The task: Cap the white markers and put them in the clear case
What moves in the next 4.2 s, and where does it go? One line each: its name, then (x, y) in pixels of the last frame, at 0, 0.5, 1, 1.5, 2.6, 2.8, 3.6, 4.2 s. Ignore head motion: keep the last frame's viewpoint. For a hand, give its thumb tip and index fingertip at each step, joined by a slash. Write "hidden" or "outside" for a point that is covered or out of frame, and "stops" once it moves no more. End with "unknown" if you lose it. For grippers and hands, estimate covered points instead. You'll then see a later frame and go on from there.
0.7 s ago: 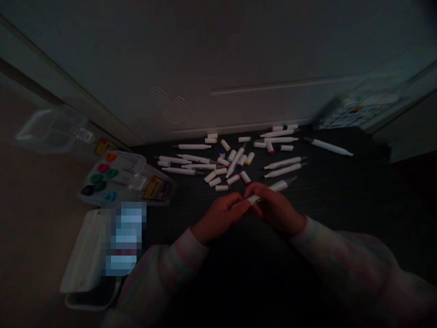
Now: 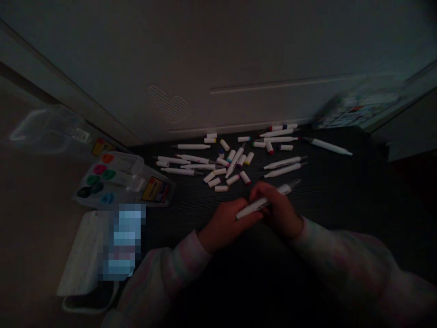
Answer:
white marker with printed barrel: (264, 201) (265, 201) (264, 201) (262, 198) (254, 189) stops
left hand: (260, 215)/(250, 220) (263, 215)/(256, 219) (262, 214)/(253, 220) (258, 208)/(253, 218) (243, 194)/(242, 208) (243, 194)/(243, 208) (245, 196)/(243, 210) (245, 198)/(243, 210)
right hand: (258, 186)/(252, 201) (258, 188)/(247, 197) (255, 189)/(244, 198) (254, 186)/(245, 196) (256, 185)/(246, 188) stops

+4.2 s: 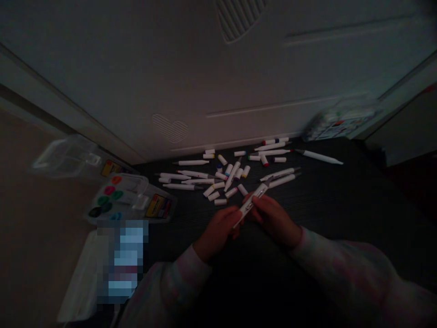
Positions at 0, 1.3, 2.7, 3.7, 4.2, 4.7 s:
white marker with printed barrel: (251, 202) (251, 202) (237, 193) stops
white marker cap with green end: (254, 158) (254, 158) (254, 158) (252, 158) (253, 159) (274, 150)
left hand: (243, 211)/(243, 223) (244, 211)/(246, 223) (232, 201)/(238, 211) (231, 199)/(237, 208) (232, 200)/(238, 207) (231, 199)/(241, 200)
right hand: (252, 197)/(244, 203) (252, 196)/(241, 200) (250, 198)/(248, 198) (256, 160)/(254, 157) (252, 162)/(253, 159) (272, 156)/(268, 144)

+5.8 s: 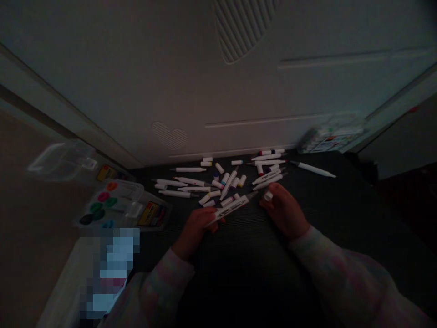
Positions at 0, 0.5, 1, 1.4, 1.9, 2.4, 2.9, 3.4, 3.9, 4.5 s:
white marker cap with green end: (268, 196) (269, 194) (268, 193) (269, 193) (269, 192) (268, 193) (265, 196) (260, 199) stops
left hand: (217, 214)/(223, 222) (217, 214)/(225, 219) (218, 216)/(224, 217) (218, 216)/(224, 217) (218, 216)/(224, 217) (219, 216)/(225, 216) (220, 217)/(226, 218) (222, 218)/(227, 220) (221, 218)/(227, 220) (222, 217)/(228, 215)
right hand: (268, 185)/(272, 194) (269, 185)/(274, 194) (271, 184)/(273, 194) (272, 184)/(273, 192) (272, 183)/(272, 190) (272, 186)/(274, 191) (269, 190)/(268, 190) (265, 193)/(256, 192) (264, 193)/(261, 192) (264, 192)/(260, 195)

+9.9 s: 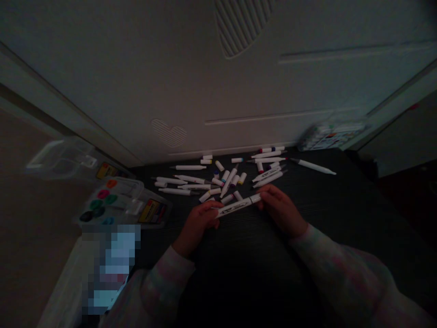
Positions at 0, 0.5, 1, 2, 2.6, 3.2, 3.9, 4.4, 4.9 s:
white marker with printed barrel: (235, 207) (235, 207) (236, 208) (240, 218) (243, 223) stops
white marker cap with green end: (256, 199) (256, 200) (257, 201) (267, 216) (269, 221) (269, 222) (269, 223) (270, 221) (268, 219)
left hand: (219, 210)/(223, 209) (220, 211)/(223, 209) (220, 211)/(224, 209) (229, 221)/(229, 219) (234, 226)/(232, 224) (235, 227)/(232, 225) (235, 229)/(233, 227) (236, 227)/(234, 226) (235, 225)/(233, 224)
right hand: (259, 193)/(259, 196) (259, 194)/(260, 198) (259, 195)/(260, 199) (261, 197)/(264, 212) (261, 197)/(256, 213) (260, 198)/(257, 216) (260, 199)/(259, 217) (261, 197)/(259, 214) (259, 196)/(257, 207)

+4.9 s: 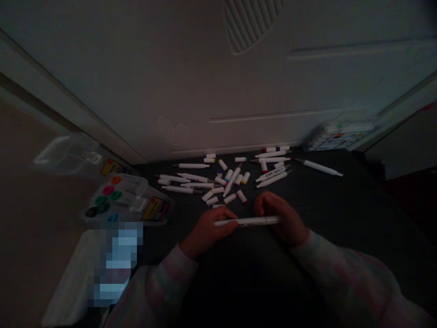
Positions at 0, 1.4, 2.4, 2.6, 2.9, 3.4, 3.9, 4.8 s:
white marker with printed barrel: (247, 221) (242, 213) stops
white marker cap with green end: (272, 220) (264, 211) (272, 210) stops
left hand: (238, 224)/(236, 224) (229, 213)/(228, 212) (230, 214)/(228, 213) (230, 213)/(228, 214) (229, 214)/(227, 216) (228, 213)/(227, 214) stops
right hand: (263, 196)/(261, 207) (258, 204)/(253, 208) (252, 210)/(252, 212) (252, 208)/(253, 214) (253, 208)/(253, 215) (252, 208)/(252, 216) (255, 205)/(250, 210) (255, 207)/(251, 210)

